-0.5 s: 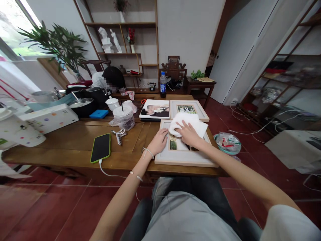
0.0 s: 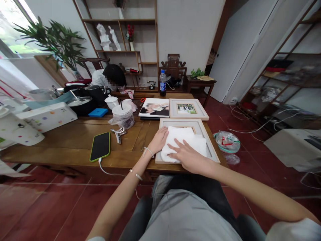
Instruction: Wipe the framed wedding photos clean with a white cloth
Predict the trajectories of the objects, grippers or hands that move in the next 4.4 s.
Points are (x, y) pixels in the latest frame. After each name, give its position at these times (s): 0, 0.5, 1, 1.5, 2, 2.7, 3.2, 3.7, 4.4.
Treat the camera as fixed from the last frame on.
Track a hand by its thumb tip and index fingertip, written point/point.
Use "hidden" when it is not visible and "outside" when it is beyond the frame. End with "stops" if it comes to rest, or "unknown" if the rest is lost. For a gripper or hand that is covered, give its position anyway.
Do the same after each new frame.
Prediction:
white cloth: (184, 145) (213, 134) (176, 120) (205, 120) (200, 123) (200, 145) (197, 132) (183, 150) (204, 132)
right hand: (184, 159)/(168, 156) (218, 132)/(208, 134) (176, 126)/(168, 126) (208, 125)/(199, 124) (203, 134)/(191, 131) (200, 158)/(185, 149) (196, 141)/(182, 134) (174, 164)/(165, 155) (210, 146)/(197, 137)

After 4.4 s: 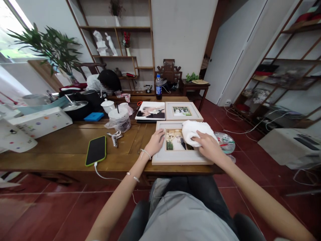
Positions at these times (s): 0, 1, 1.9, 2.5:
white cloth: (199, 133) (179, 153) (211, 156) (211, 156)
framed wedding photo with golden background: (180, 140) (184, 142) (179, 105) (210, 109)
left hand: (164, 138)/(166, 133) (165, 140)/(161, 137) (155, 102)/(158, 105) (180, 121)/(182, 121)
right hand: (204, 146)/(191, 138) (195, 166)/(181, 169) (239, 117)/(221, 123) (231, 123)/(234, 119)

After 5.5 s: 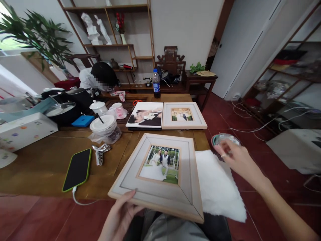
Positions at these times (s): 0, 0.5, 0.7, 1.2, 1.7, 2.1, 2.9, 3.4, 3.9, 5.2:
white cloth: (219, 184) (213, 182) (219, 181) (223, 184) (221, 171) (182, 162) (190, 161) (205, 157) (184, 163) (185, 165)
framed wedding photo with green garden background: (160, 165) (159, 165) (158, 165) (156, 166) (163, 166) (166, 165) (164, 176) stops
right hand: (215, 151)/(219, 148) (224, 174)/(222, 169) (233, 180)/(231, 171) (235, 184)/(233, 175) (222, 156)/(217, 145) (197, 163)/(198, 156) (175, 176)/(173, 174) (219, 142)/(217, 135) (199, 149)/(197, 143) (197, 166)/(193, 149)

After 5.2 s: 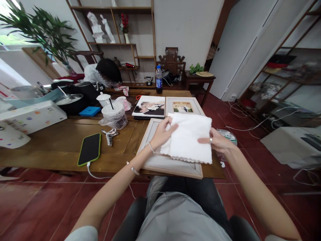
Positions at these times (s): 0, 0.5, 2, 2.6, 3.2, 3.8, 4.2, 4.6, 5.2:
white cloth: (188, 137) (203, 131) (199, 133) (200, 133) (203, 121) (196, 139) (196, 143) (190, 126) (191, 138)
left hand: (179, 126)/(171, 126) (167, 132)/(168, 124) (154, 145)/(158, 138) (152, 140)/(156, 132) (155, 138)/(157, 132) (153, 138)/(157, 132) stops
right hand: (198, 140)/(193, 129) (208, 133)/(211, 121) (202, 145)/(191, 139) (201, 146)/(190, 141) (206, 135)/(200, 130) (195, 153)/(187, 149) (193, 158)/(184, 152) (190, 139)/(181, 134) (191, 154)/(181, 147)

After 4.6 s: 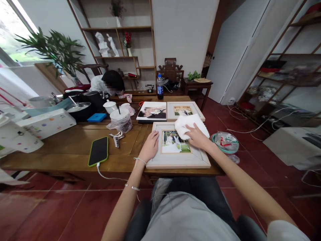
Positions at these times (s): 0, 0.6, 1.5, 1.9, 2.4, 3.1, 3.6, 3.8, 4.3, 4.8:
white cloth: (191, 127) (193, 138) (192, 149) (190, 125) (191, 154) (189, 131) (189, 147) (188, 126) (187, 142) (182, 129)
right hand: (192, 139)/(183, 135) (193, 152)/(183, 146) (195, 165)/(182, 158) (191, 135)/(182, 132) (193, 171)/(179, 165) (189, 142)/(181, 141) (194, 161)/(181, 159) (190, 140)/(180, 137) (187, 156)/(178, 153) (187, 143)/(176, 138)

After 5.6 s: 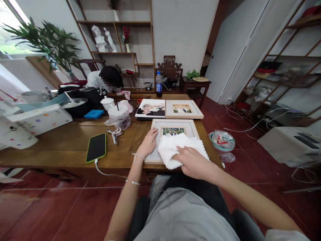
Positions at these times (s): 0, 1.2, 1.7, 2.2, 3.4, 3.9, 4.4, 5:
white cloth: (182, 149) (179, 130) (172, 121) (191, 121) (214, 108) (192, 134) (189, 132) (190, 135)
right hand: (184, 163)/(172, 160) (183, 140)/(170, 136) (170, 128)/(163, 129) (199, 131)/(189, 127) (214, 124)/(204, 119) (191, 146)/(183, 144) (188, 144)/(179, 138) (188, 146)/(179, 141)

